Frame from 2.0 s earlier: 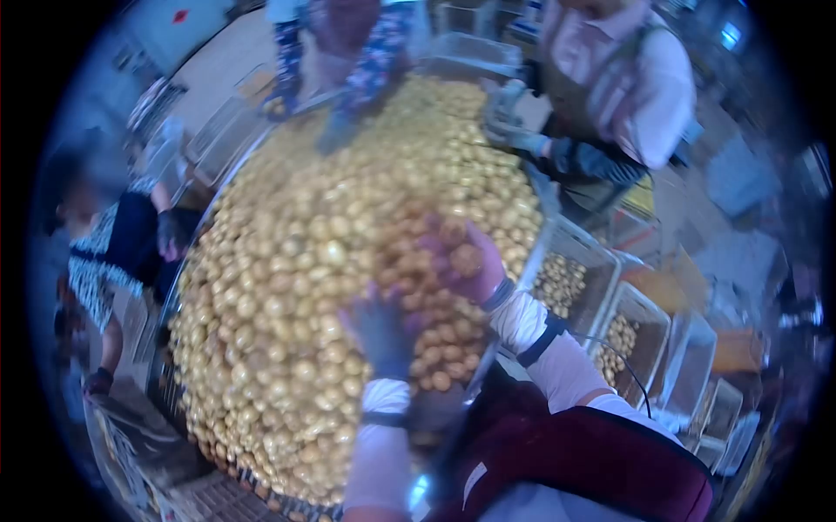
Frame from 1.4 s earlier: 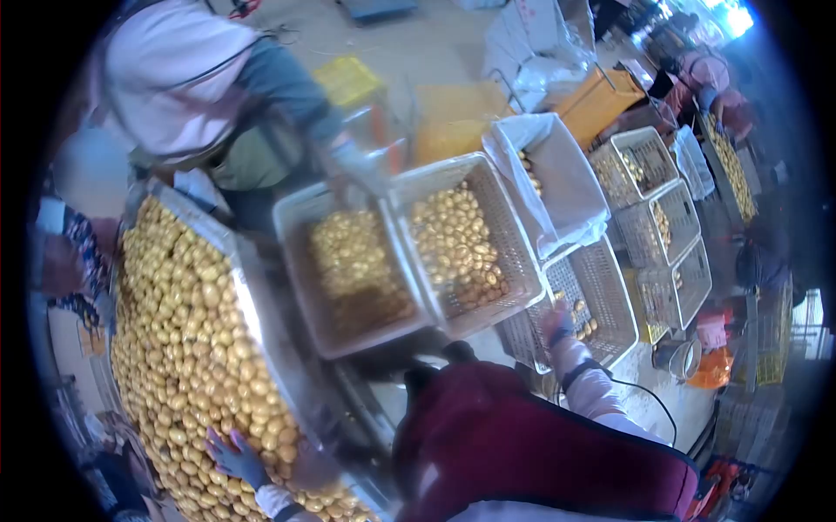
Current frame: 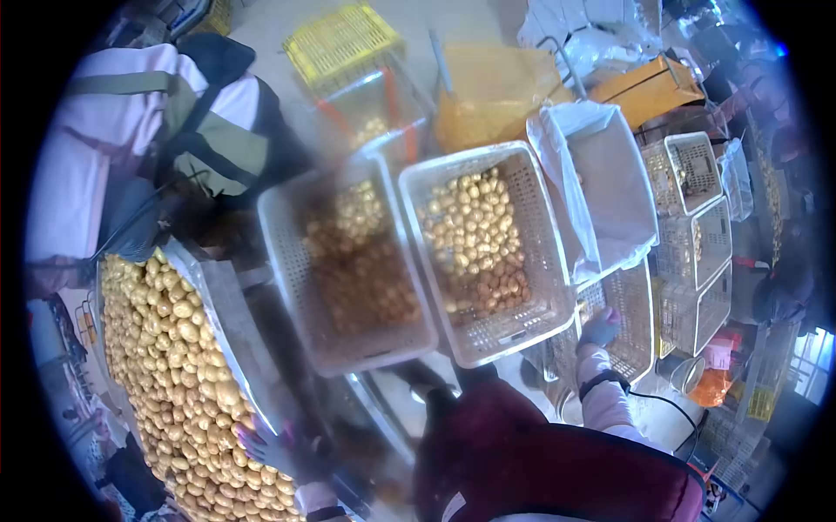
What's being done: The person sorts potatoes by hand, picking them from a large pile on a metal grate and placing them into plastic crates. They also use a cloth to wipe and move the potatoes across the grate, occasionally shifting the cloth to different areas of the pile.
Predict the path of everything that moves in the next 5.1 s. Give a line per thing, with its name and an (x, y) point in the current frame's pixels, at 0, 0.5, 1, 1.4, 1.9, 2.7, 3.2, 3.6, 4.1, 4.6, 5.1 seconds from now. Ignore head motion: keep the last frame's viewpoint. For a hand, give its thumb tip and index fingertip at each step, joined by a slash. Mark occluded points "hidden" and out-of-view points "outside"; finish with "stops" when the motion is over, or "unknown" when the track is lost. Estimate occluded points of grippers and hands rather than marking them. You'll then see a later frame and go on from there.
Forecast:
yellow potato: hidden hidden hidden hidden hidden hidden hidden (201, 500) outside outside (232, 517)
left hand: (287, 422)/(250, 418) (295, 413)/(256, 410) (291, 413)/(248, 410) (291, 413)/(252, 408) (284, 423)/(251, 418) (243, 497)/(219, 498) (242, 491)/(220, 491) (203, 518)/(198, 494) outside outside/(217, 520) (252, 519)/(247, 512)
right hand: (605, 306)/(599, 306) (501, 228)/(502, 218) (501, 217)/(509, 214) (421, 243)/(425, 236) (605, 317)/(618, 331) (214, 430)/(187, 414) (173, 410)/(153, 403) (212, 498)/(189, 494) outside/(206, 510) outside/(219, 512) outside/(219, 517)

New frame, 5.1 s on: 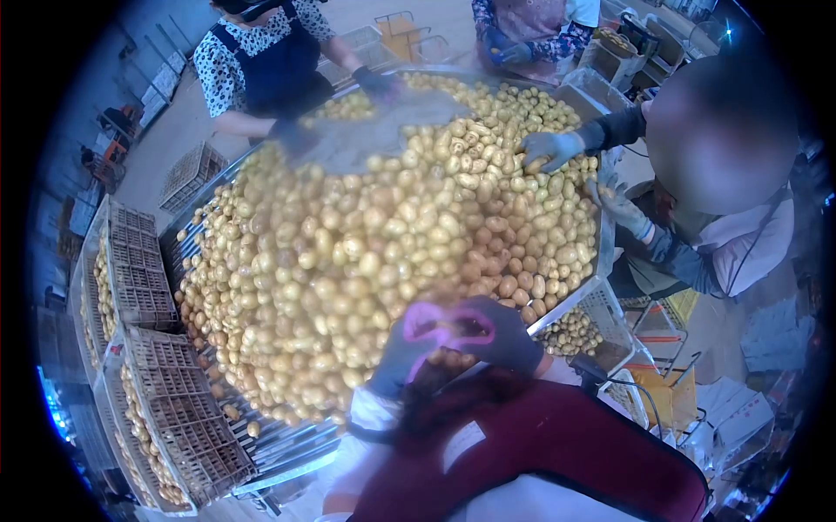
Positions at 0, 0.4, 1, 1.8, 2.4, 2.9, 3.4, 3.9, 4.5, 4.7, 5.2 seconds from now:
yellow potato: (451, 328) (452, 328) (469, 302) hidden hidden hidden hidden hidden hidden hidden hidden
handful of yellow potatoes: hidden hidden hidden hidden hidden hidden (481, 201) (470, 221) (449, 256) (463, 307) (614, 405)
handful of yellow potatoes: hidden hidden hidden hidden hidden hidden (269, 207) (276, 245) (325, 269) hidden hidden
left hand: (457, 355)/(457, 344) (474, 350)/(468, 342) (455, 303)/(462, 289) (415, 299)/(387, 264) (423, 296)/(395, 264) (385, 273)/(363, 245) (286, 200)/(270, 201) (289, 237)/(274, 238) (289, 270)/(324, 243) (468, 300)/(453, 275) (485, 342)/(480, 300)
right hand: (453, 343)/(452, 312) (458, 336)/(459, 313) (568, 351)/(593, 335) (483, 270)/(505, 238) (493, 149)/(508, 131) (375, 201)/(382, 183) (468, 208)/(475, 201) (375, 191)/(374, 180) (457, 231)/(429, 236) (479, 278)/(437, 280) (638, 400)/(622, 394)

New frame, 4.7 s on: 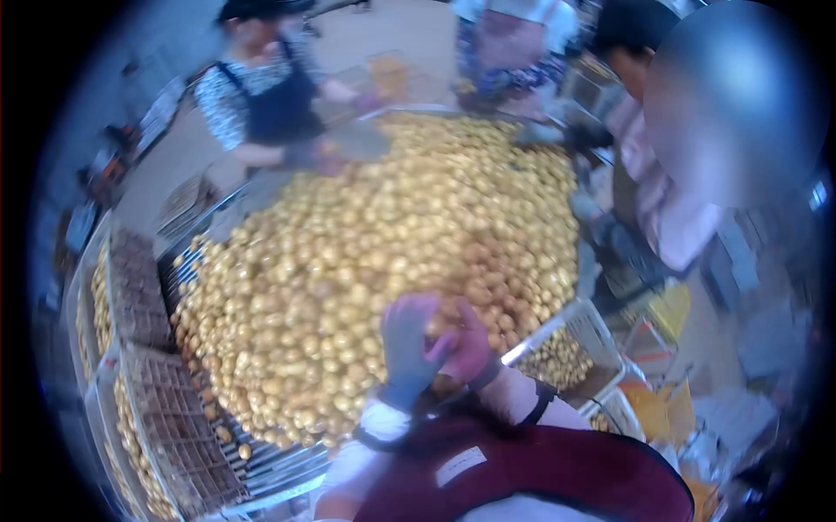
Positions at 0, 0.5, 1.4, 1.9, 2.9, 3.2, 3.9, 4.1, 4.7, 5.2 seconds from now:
handful of yellow potatoes: (444, 326) (603, 419) hidden hidden hidden hidden hidden hidden hidden hidden
handful of yellow potatoes: hidden hidden hidden hidden (327, 291) (315, 321) (434, 335) (520, 353) hidden hidden
left hand: (446, 317)/(433, 296) (469, 361)/(461, 321) (400, 356)/(394, 334) (401, 321)/(399, 315) (339, 290)/(316, 274) (285, 303)/(296, 289) (446, 338)/(427, 311) (535, 370)/(531, 332) (396, 409)/(399, 380) (392, 404)/(382, 380)
right hand: (459, 300)/(420, 302) (627, 412)/(610, 407) (414, 274)/(408, 254) (387, 267)/(369, 254) (404, 320)/(396, 298) (389, 305)/(371, 294) (452, 316)/(423, 317) (540, 338)/(528, 335) (610, 414)/(609, 411) (443, 311)/(439, 292)

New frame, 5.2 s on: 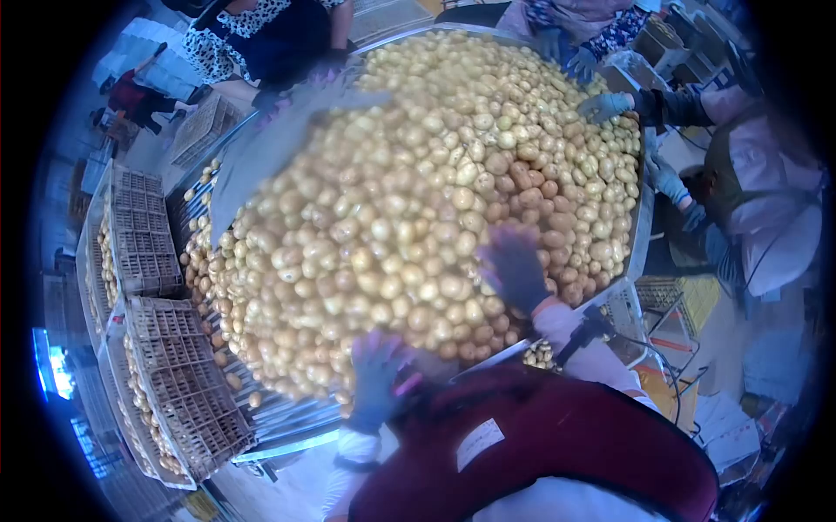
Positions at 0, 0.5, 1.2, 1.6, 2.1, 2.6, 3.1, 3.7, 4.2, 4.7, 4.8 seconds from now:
handful of yellow potatoes: hidden hidden hidden hidden hidden (295, 290) (305, 322) (490, 317) (629, 406) hidden hidden
left hand: (415, 376)/(407, 349) (458, 327)/(458, 314) (396, 322)/(390, 301) (346, 335)/(334, 321) (353, 274)/(344, 261) (274, 291)/(288, 272) (276, 330)/(292, 306) (496, 332)/(487, 293) (510, 320)/(501, 274) (420, 283)/(402, 246) (415, 280)/(398, 244)
right hand: (484, 271)/(482, 250) (501, 228)/(504, 223) (479, 274)/(481, 264) (458, 364)/(474, 351) (429, 216)/(431, 198) (374, 214)/(378, 213) (352, 262)/(350, 251) (516, 288)/(474, 288) (653, 404)/(643, 385) (605, 320)/(622, 314) (564, 266)/(588, 245)

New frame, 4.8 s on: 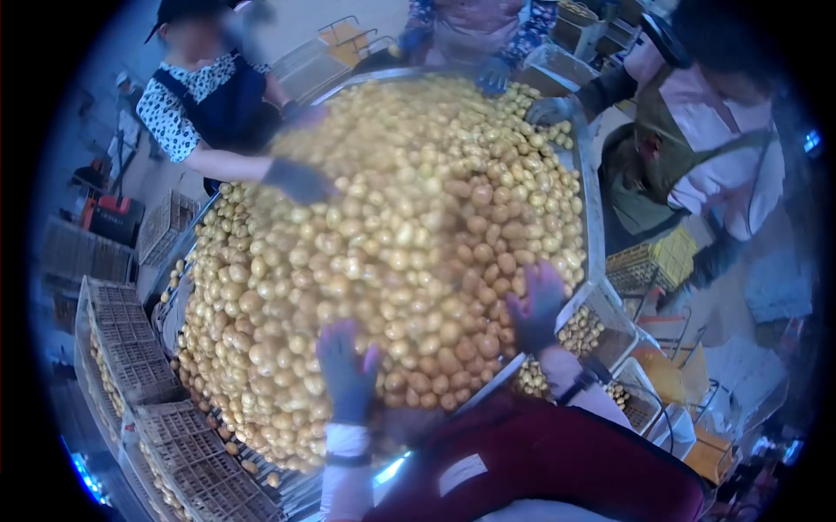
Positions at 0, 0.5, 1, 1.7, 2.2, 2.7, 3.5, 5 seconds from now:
handful of yellow potatoes: hidden hidden hidden (370, 361) (394, 355) (425, 347) (640, 423) hidden
left hand: (375, 350)/(350, 322) (369, 329)/(350, 311) (368, 329)/(348, 313) (381, 370)/(363, 346) (309, 321)/(293, 299) (409, 352)/(386, 329) (387, 374)/(358, 338) (413, 290)/(406, 266)
right hand: (517, 296)/(535, 268) (472, 176)/(482, 147) (455, 241)/(454, 223) (415, 284)/(406, 265) (390, 283)/(390, 269) (459, 310)/(420, 317) (649, 425)/(645, 417) (502, 238)/(483, 214)

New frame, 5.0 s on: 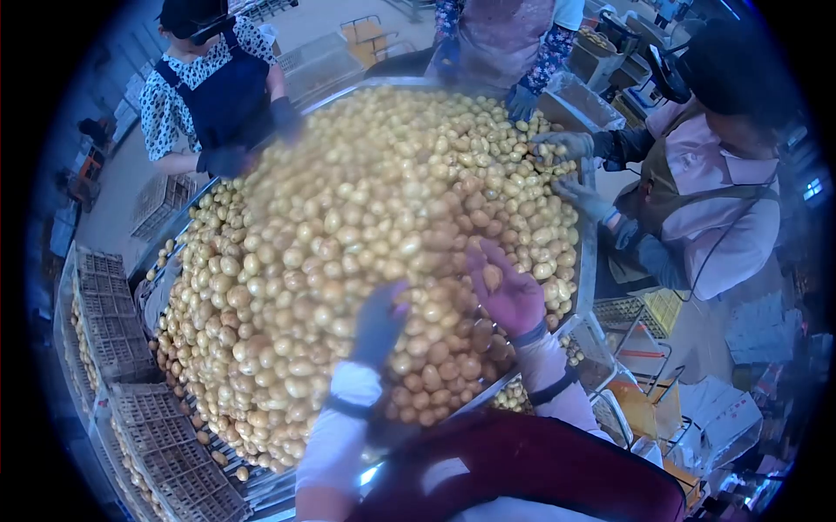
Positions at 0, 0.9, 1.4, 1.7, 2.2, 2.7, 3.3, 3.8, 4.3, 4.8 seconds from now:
handful of yellow potatoes: (402, 298) (371, 371) (369, 372) (368, 374) (296, 368) (304, 357) (444, 399) (606, 441) hidden hidden
left hand: (404, 307)/(400, 283) (364, 367)/(369, 360) (356, 366)/(366, 355) (360, 369)/(366, 359) (303, 366)/(291, 349) (315, 364)/(302, 348) (458, 425)/(431, 383) (365, 397)/(340, 361) (395, 384)/(373, 353) (416, 359)/(391, 330)
right hand: (501, 269)/(485, 241) (507, 256)/(512, 245) (462, 260)/(466, 257) (433, 293)/(430, 277) (372, 345)/(363, 342) (383, 338)/(377, 313) (465, 371)/(412, 375) (625, 434)/(615, 438) (499, 350)/(511, 340) (470, 218)/(480, 196)

